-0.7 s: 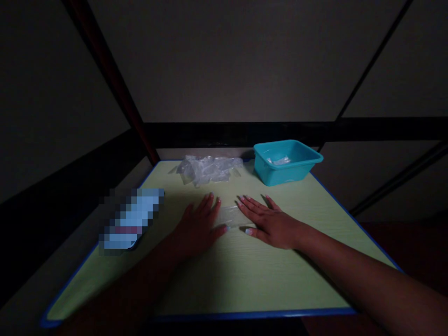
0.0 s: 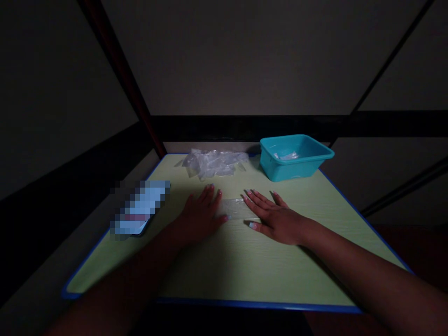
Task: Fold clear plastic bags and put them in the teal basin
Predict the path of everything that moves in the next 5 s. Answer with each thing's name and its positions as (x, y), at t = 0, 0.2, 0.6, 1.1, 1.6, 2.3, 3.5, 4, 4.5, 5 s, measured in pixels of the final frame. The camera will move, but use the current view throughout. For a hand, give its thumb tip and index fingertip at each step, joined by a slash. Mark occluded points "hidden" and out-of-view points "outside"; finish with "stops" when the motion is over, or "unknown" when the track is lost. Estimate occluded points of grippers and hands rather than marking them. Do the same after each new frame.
clear plastic bag: (234, 208) (234, 208) (239, 209) (240, 208) (240, 209) (240, 209) (240, 207) (241, 206) (242, 206) (245, 205)
left hand: (226, 217)/(221, 194) (226, 207)/(221, 191) (220, 204)/(221, 204) (222, 214)/(223, 213) (221, 211)/(224, 213) (221, 212)/(224, 210) (222, 212)/(224, 210) (222, 207)/(225, 205) (223, 211)/(226, 210) (227, 213)/(230, 205)
right hand: (249, 224)/(244, 199) (249, 220)/(243, 198) (260, 199)/(261, 194) (258, 208)/(262, 196) (257, 206)/(263, 206) (256, 204)/(259, 194) (259, 202)/(258, 198) (260, 200)/(261, 194) (261, 203)/(263, 194) (266, 200)/(267, 190)

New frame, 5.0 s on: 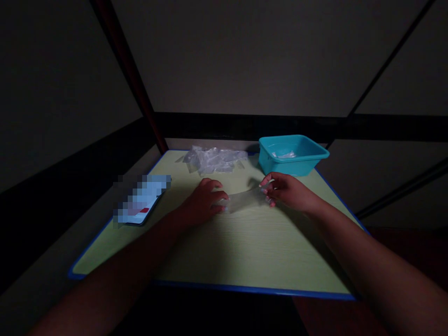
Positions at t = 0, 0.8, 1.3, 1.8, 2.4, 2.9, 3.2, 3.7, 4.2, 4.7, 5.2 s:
clear plastic bag: (242, 200) (245, 200) (249, 198) (239, 194) (221, 196) (223, 199) (222, 203) (220, 204) (225, 205) stops
left hand: (224, 207)/(227, 200) (256, 229)/(243, 198) (269, 228)/(253, 188) (235, 186)/(248, 186) (210, 172)/(212, 168) (212, 174)/(214, 187) (213, 186)/(212, 197) (205, 200)/(211, 189) (214, 210)/(206, 214) (206, 215)/(200, 213) (219, 187)/(219, 190)
right hand: (262, 195)/(263, 186) (266, 188)/(271, 182) (261, 186)/(266, 182) (265, 189)/(249, 173) (233, 256)/(219, 222) (229, 252)/(225, 214) (229, 251)/(224, 215) (230, 255)/(220, 220) (231, 247)/(220, 221) (231, 248)/(220, 223) (235, 241)/(220, 226)

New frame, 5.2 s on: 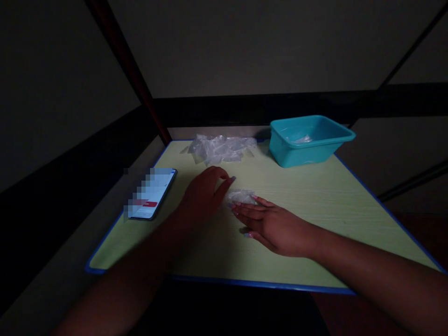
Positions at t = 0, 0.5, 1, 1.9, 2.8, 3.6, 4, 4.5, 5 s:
clear plastic bag: (238, 198) (246, 197) (240, 198) (220, 199) (234, 201) (243, 191) (234, 192) (245, 199) (242, 191)
left hand: (229, 178)/(228, 182) (245, 205)/(244, 184) (240, 197)/(235, 174) (272, 224)/(252, 189) (231, 211)/(215, 188) (251, 202)/(240, 181) (238, 197)/(219, 178) (254, 207)/(247, 183) (247, 198)/(240, 175)
right hand: (248, 234)/(231, 218) (249, 244)/(235, 216) (247, 232)/(240, 198) (254, 232)/(245, 196) (243, 235)/(244, 194) (252, 224)/(242, 193) (250, 229)/(243, 195) stops

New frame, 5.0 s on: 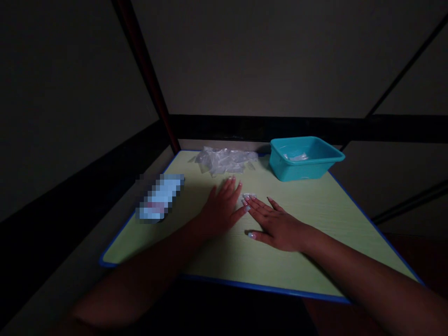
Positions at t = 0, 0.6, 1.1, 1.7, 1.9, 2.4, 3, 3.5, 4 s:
clear plastic bag: (244, 201) (239, 201) (238, 201) (248, 202) (249, 202) (248, 202) (251, 202) (248, 205) (250, 224)
left hand: (248, 207)/(242, 185) (241, 202)/(231, 185) (241, 204)/(229, 187) (245, 213)/(245, 194) (243, 215)/(244, 195) (243, 217)/(245, 194) (246, 201)/(246, 212) (248, 205)/(251, 206) (252, 198)/(249, 207)
right hand: (249, 236)/(244, 205) (251, 234)/(243, 204) (251, 235)/(243, 204) (271, 214)/(268, 214) (270, 220)/(260, 217) (265, 218)/(254, 215) (266, 201)/(264, 190) (265, 192)/(269, 198) (260, 208)/(264, 213)

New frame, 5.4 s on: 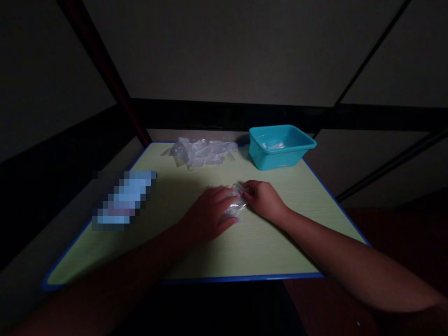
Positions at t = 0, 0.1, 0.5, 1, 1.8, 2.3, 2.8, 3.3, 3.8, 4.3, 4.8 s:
clear plastic bag: (234, 203) (234, 203) (235, 203) (234, 202) (232, 204) (233, 203) (229, 205) (222, 208) (219, 212) stops
left hand: (234, 215)/(236, 200) (236, 219)/(237, 209) (233, 222)/(237, 210) (229, 218)/(230, 213) (228, 220)/(228, 214) (228, 220)/(228, 214) (228, 222)/(230, 216) (216, 190)/(211, 201) (213, 204)/(212, 201) (207, 205)/(210, 203) (222, 201)/(225, 186)
right hand: (243, 193)/(240, 192) (243, 193)/(240, 190) (243, 194)/(240, 189) (242, 193)/(239, 190) (241, 198)/(241, 200) (238, 197)/(242, 200) (231, 211)/(225, 194) (234, 214)/(218, 191) (225, 227)/(215, 200) (230, 241)/(211, 215) (230, 256)/(211, 222)

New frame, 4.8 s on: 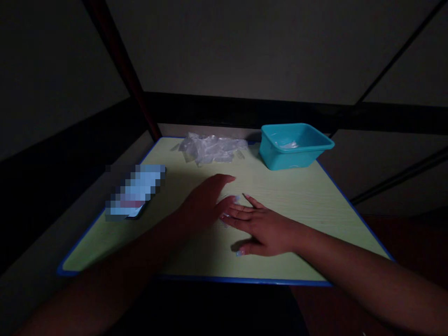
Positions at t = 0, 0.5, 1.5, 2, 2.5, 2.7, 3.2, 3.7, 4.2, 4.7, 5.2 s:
clear plastic bag: (228, 209) (229, 208) (230, 207) (234, 198) hidden hidden hidden (237, 201) (235, 198) (238, 196) (240, 195)
left hand: (232, 199)/(235, 184) (245, 219)/(243, 184) (231, 204)/(223, 176) (227, 194)/(225, 177) (226, 184)/(227, 168) (228, 187)/(229, 168) (228, 185)/(227, 168) (236, 218)/(237, 193) (231, 203)/(235, 187) (229, 214)/(237, 200) (235, 227)/(244, 203)
right hand: (238, 256)/(219, 219) (237, 259)/(220, 225) (231, 225)/(230, 195) (239, 202)/(234, 177) (215, 198)/(206, 177) (217, 199)/(206, 180) (220, 186)/(212, 170) (243, 208)/(234, 186) (248, 224)/(234, 194) (251, 235)/(235, 203) (256, 188)/(257, 191)

